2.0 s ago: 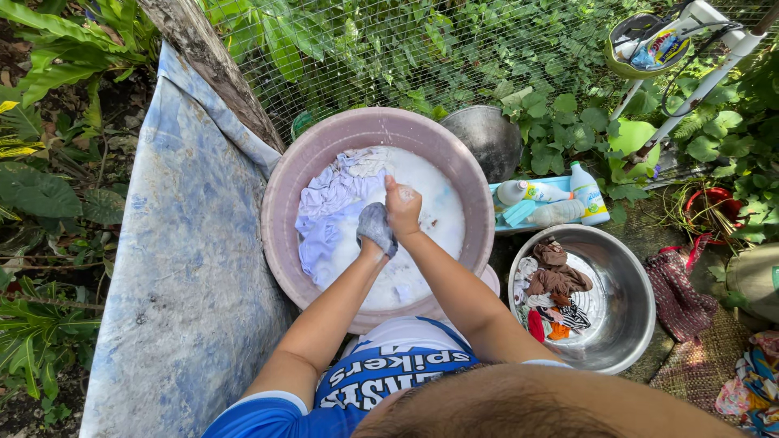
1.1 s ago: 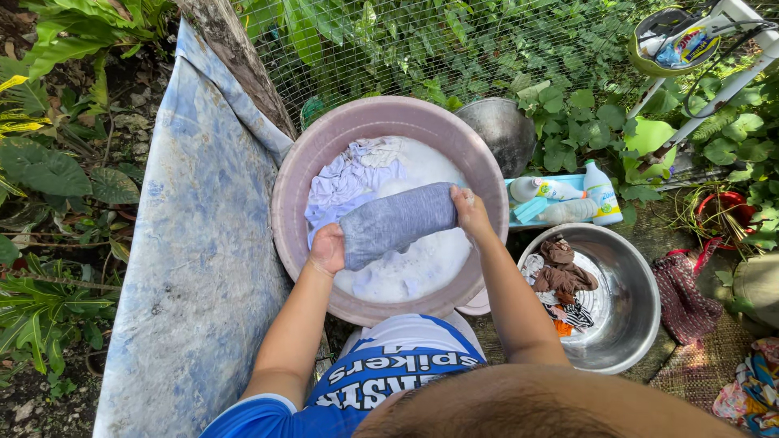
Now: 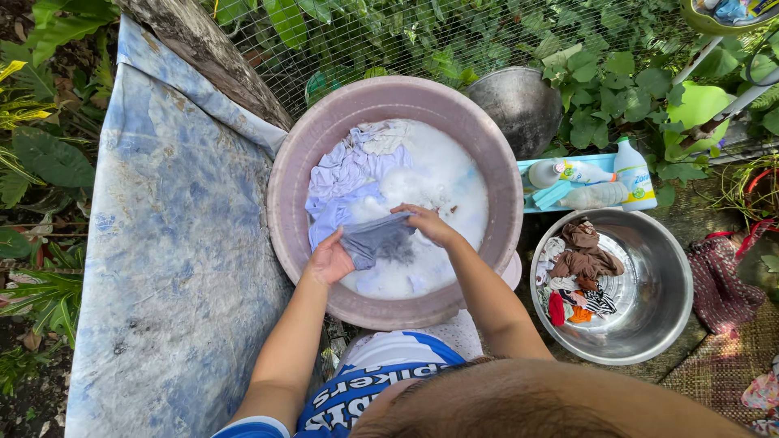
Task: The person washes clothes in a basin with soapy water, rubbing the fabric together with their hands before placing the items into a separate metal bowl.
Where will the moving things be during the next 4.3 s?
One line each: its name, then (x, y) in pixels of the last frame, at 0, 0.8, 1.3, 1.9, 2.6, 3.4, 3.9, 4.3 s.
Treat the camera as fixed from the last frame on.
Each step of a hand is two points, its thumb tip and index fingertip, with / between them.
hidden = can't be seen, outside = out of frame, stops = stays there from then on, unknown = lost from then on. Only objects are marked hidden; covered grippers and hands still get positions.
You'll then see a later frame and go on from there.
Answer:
small grey-blue shorts: (379, 240) (392, 239) (403, 227) (374, 242) (381, 233) (391, 235) (377, 234) (397, 235)
left hand: (345, 232)/(361, 226) (384, 213)/(392, 218) (372, 221)/(386, 224) (370, 221)/(384, 221) (365, 215)/(385, 214) (378, 219)/(391, 224) (370, 214)/(381, 214) (373, 216)/(388, 229)
right hand: (402, 225)/(392, 215) (402, 224)/(398, 238) (450, 172)/(458, 172) (383, 229)/(380, 221) (387, 220)/(388, 215) (356, 237)/(364, 237) (373, 251)/(383, 240) (356, 275)/(367, 268)

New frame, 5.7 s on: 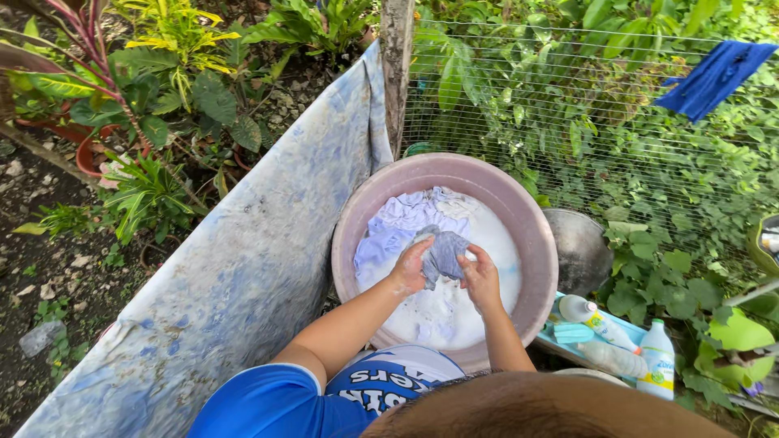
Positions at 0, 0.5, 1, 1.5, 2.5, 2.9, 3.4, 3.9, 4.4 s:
small grey-blue shorts: (443, 253) (448, 260) (447, 259) (436, 250) (435, 261) (436, 268) (457, 268) (451, 291) (439, 278)
left hand: (431, 241)/(443, 242) (440, 241)/(455, 245) (442, 240)/(457, 245) (422, 226)/(442, 228) (453, 246)/(457, 251) (441, 245)/(446, 254) (429, 243)/(450, 256) (417, 257)/(424, 270) (422, 251)/(431, 255)
right hand: (460, 260)/(464, 251) (497, 260)/(490, 268) (450, 282)/(456, 278) (450, 280)/(452, 285) (437, 239)/(439, 257) (446, 251)/(442, 256) (516, 260)/(504, 269) (496, 305)/(510, 307) (454, 308)/(467, 289)

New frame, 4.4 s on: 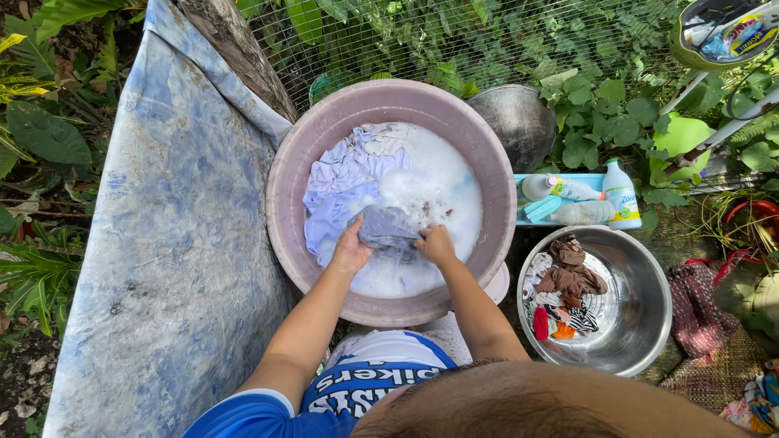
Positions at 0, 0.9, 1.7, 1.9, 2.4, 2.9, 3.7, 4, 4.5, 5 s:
small grey-blue shorts: (388, 231) (389, 215) (392, 228) (394, 221) (396, 229) (393, 233) (396, 228) (397, 233) (387, 218) (387, 216)
left hand: (360, 214)/(371, 212) (385, 200)/(389, 201) (371, 212)/(384, 211) (364, 201)/(382, 203) (396, 209)/(401, 214) (392, 207)/(395, 204) (397, 203)/(401, 214) (390, 208)/(402, 213) (366, 192)/(383, 195) (373, 209)/(370, 206)
right hand: (415, 253)/(420, 229) (393, 216)/(388, 226) (410, 223)/(407, 220) (426, 199)/(417, 192) (399, 181)/(398, 186) (415, 200)/(411, 203) (389, 184)/(394, 194) (396, 190)/(402, 198) (393, 224)/(392, 224) (376, 207)/(374, 205)

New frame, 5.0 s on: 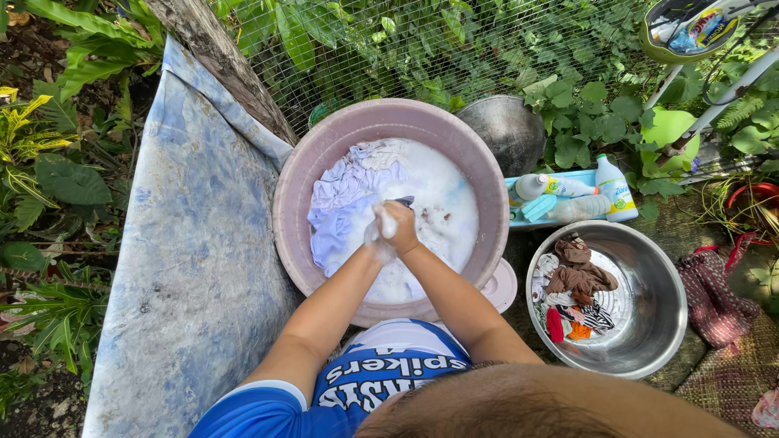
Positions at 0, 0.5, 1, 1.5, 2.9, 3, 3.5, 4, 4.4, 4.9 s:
small grey-blue shorts: (392, 219) (391, 242) (399, 246) (394, 234) (403, 225) (400, 216) (388, 148) (387, 145) (388, 180) (404, 164)
left hand: (378, 215)/(374, 213) (410, 225)/(409, 230) (388, 255)/(382, 248) (386, 258)/(388, 251) (377, 226)/(369, 216) (368, 212)/(361, 203) (329, 129)/(320, 126) (329, 87)/(321, 81) (389, 143)/(375, 123) (392, 188)/(380, 170)
right hand: (380, 210)/(379, 209) (426, 204)/(423, 204) (406, 239)/(420, 229) (411, 248)/(416, 240) (448, 227)/(449, 213) (447, 217)/(449, 200) (461, 129)/(465, 118) (450, 102)/(476, 94) (372, 137)/(384, 117) (439, 153)/(440, 146)

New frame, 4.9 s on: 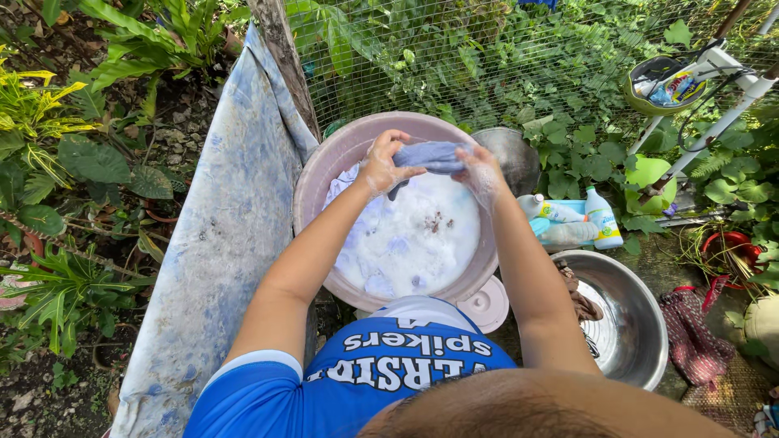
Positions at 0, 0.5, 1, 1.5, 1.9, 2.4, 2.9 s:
small grey-blue shorts: (428, 158) (412, 176) (396, 208) (396, 248) (413, 252) (582, 307) hidden
left hand: (421, 173)/(409, 159) (430, 182)/(421, 173) (400, 181)/(397, 175) (400, 219)/(401, 226) (399, 230)/(401, 235) (390, 238)/(392, 239) (371, 247)/(373, 248)
right hand: (458, 154)/(458, 149) (389, 204)/(392, 191) (394, 223)/(398, 216) (400, 256)/(400, 244) (420, 262)/(426, 248) (590, 299)/(598, 307) (513, 251)/(519, 254)

